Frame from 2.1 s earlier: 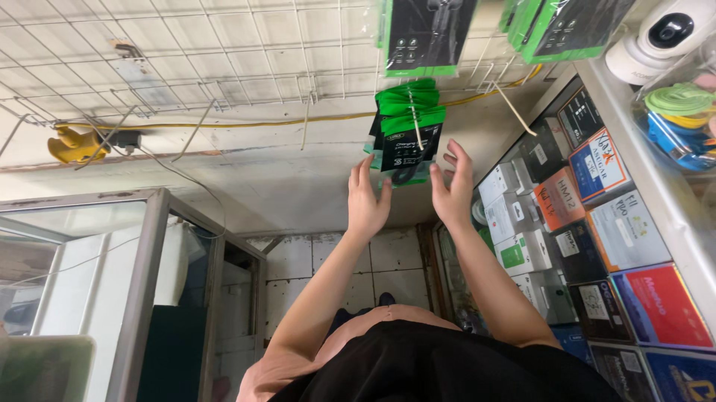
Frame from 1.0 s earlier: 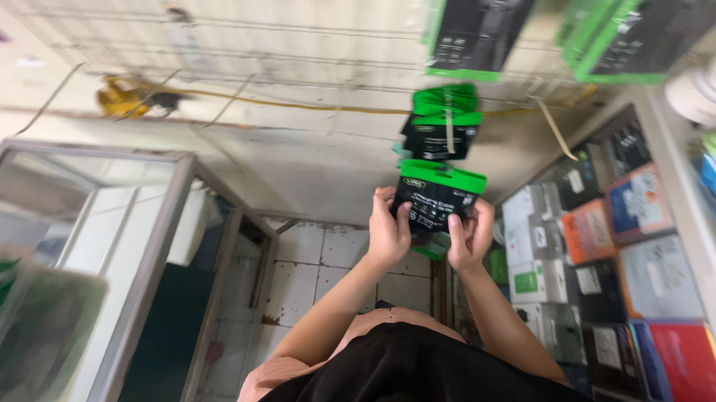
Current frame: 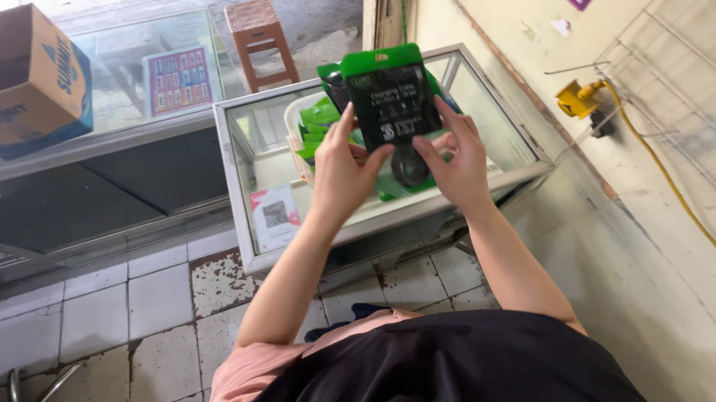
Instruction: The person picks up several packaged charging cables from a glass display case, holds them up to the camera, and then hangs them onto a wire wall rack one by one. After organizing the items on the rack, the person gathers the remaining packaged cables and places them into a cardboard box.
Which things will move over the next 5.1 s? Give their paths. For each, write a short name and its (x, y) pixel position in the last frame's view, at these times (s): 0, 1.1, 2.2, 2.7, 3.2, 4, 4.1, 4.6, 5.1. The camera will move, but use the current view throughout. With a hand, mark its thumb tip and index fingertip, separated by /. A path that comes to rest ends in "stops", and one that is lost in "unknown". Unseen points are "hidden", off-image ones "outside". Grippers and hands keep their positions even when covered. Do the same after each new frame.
green and black charging cable packs: (395, 121) (359, 94) (310, 69) (310, 69) (310, 69) (310, 69) (310, 69) (310, 69) hidden
green and black charging cable packs: outside outside outside outside outside outside outside (539, 213) (372, 87)
left hand: (388, 150)/(351, 101) (350, 103)/(312, 66) (558, 185)/(572, 154) outside outside outside outside (524, 231)/(517, 202) (352, 103)/(318, 63)
right hand: (418, 140)/(442, 98) (369, 87)/(377, 78) (573, 199)/(610, 176) outside outside outside outside (567, 247)/(623, 223) (377, 98)/(384, 67)

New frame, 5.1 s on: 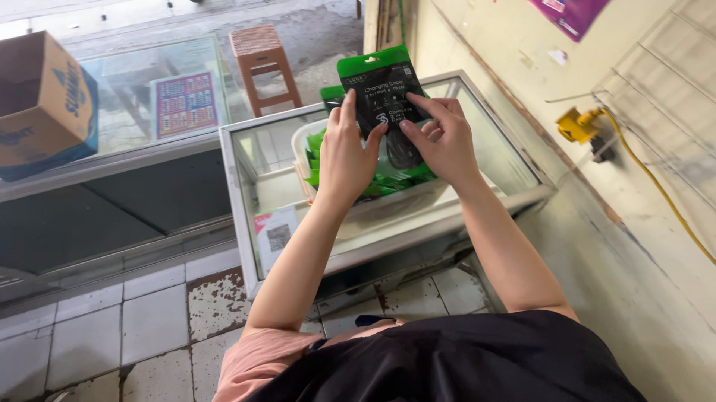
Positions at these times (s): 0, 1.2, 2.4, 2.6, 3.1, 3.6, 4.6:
green and black charging cable packs: (388, 109) (370, 108) hidden hidden hidden hidden (358, 117)
green and black charging cable packs: outside outside outside outside outside outside (451, 205)
left hand: (382, 128)/(350, 90) (382, 115)/(363, 89) outside outside outside outside (434, 203)/(422, 204)
right hand: (407, 123)/(413, 94) (389, 102)/(398, 87) outside outside outside outside (484, 248)/(535, 212)

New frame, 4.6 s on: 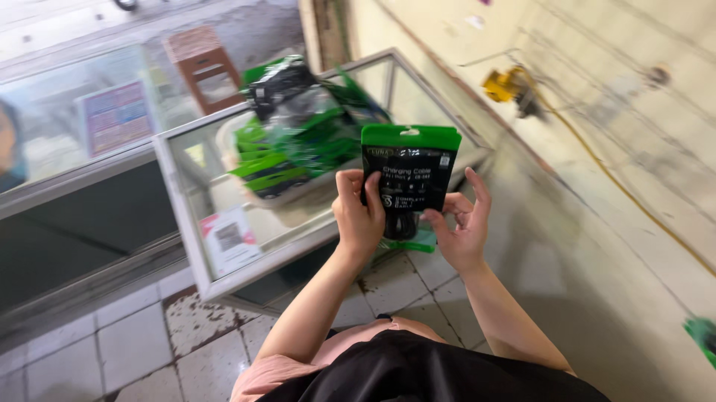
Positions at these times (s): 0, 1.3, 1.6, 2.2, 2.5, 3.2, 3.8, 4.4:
green and black charging cable packs: (407, 185) (303, 95) (301, 94) (298, 88) (293, 86) (297, 84) (260, 90) (260, 90)
left hand: (374, 174)/(363, 177) (298, 95)/(265, 79) (294, 95)/(272, 81) (294, 93)/(268, 78) (296, 96)/(275, 82) (300, 96)/(280, 82) (415, 144)/(417, 109) outside
right hand: (427, 212)/(469, 171) (318, 94)/(322, 81) (311, 95)/(315, 79) (309, 91)/(318, 68) (305, 96)/(316, 79) (306, 88)/(318, 71) (436, 140)/(458, 112) outside

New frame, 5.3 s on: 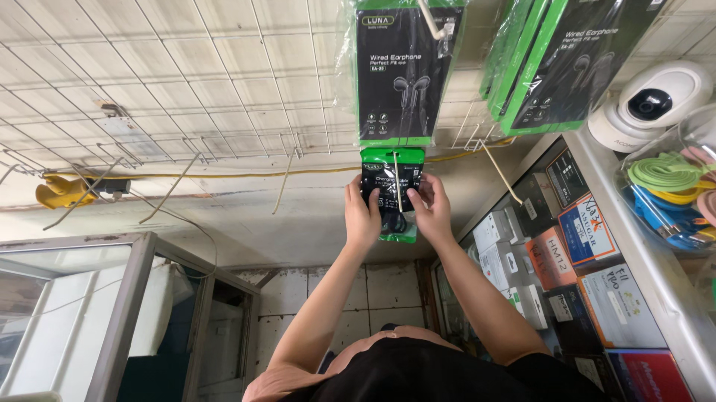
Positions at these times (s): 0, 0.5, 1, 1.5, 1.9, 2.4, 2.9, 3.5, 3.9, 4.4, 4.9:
green and black charging cable packs: (393, 192) (400, 222) (386, 257) (250, 331) outside outside outside outside outside outside outside
left hand: (374, 190)/(360, 174) (378, 219)/(370, 212) (348, 259)/(336, 251) (194, 391)/(138, 392) outside outside outside outside outside outside outside
right hand: (410, 190)/(419, 174) (421, 217)/(423, 201) (397, 257)/(402, 249) (237, 329)/(240, 323) outside outside outside outside outside outside outside

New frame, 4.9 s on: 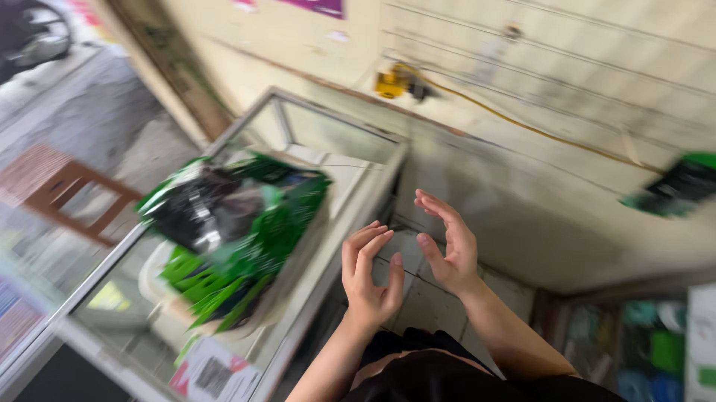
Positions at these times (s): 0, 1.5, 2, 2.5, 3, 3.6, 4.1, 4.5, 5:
green and black charging cable packs: (678, 188) (680, 205) (665, 254) (638, 280) (450, 228) (264, 191) (251, 211) (251, 226) (245, 220)
left hand: (395, 256)/(389, 233) outside outside outside (536, 289)/(491, 258) (281, 246)/(189, 224) (249, 219)/(215, 196) (237, 227)/(209, 205) (226, 214)/(210, 193)
right hand: (420, 235)/(426, 201) outside outside outside (536, 273)/(552, 228) (327, 226)/(293, 181) (274, 204)/(239, 185) (263, 211)/(230, 190) (261, 194)/(230, 183)

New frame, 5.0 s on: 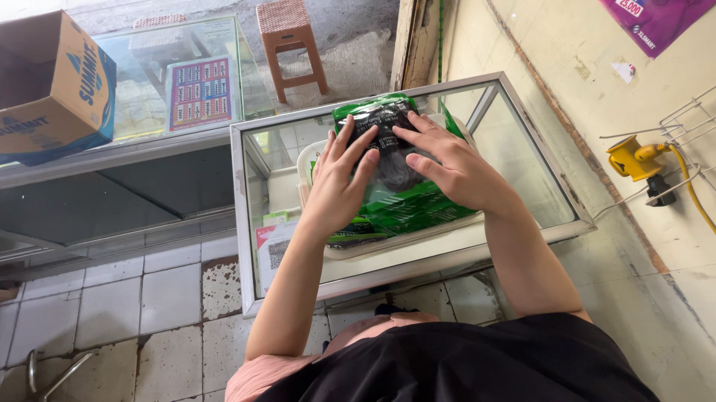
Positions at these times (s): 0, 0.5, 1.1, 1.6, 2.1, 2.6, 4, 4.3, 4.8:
green and black charging cable packs: (386, 151) (386, 152) (389, 151) (397, 155) (400, 152) (395, 157) (372, 167) (339, 177) (188, 212)
white plastic tray of packets: (394, 190) (394, 190) (394, 190) (394, 190) (394, 190) (394, 190) (394, 190) (344, 195) (184, 245)
left hand: (374, 156)/(375, 127) (359, 159)/(336, 127) (372, 175)/(349, 139) (381, 188)/(356, 139) (380, 172)/(355, 132) (374, 166)/(345, 131) (338, 181)/(289, 172) (300, 199)/(253, 190) (117, 260)/(96, 248)
right hand: (413, 161)/(396, 130) (417, 159)/(401, 135) (427, 144)/(413, 125) (420, 155)/(409, 129) (425, 148)/(412, 123) (439, 151)/(428, 125) (442, 150)/(445, 142) (412, 152)/(417, 140) (274, 177)/(288, 151)

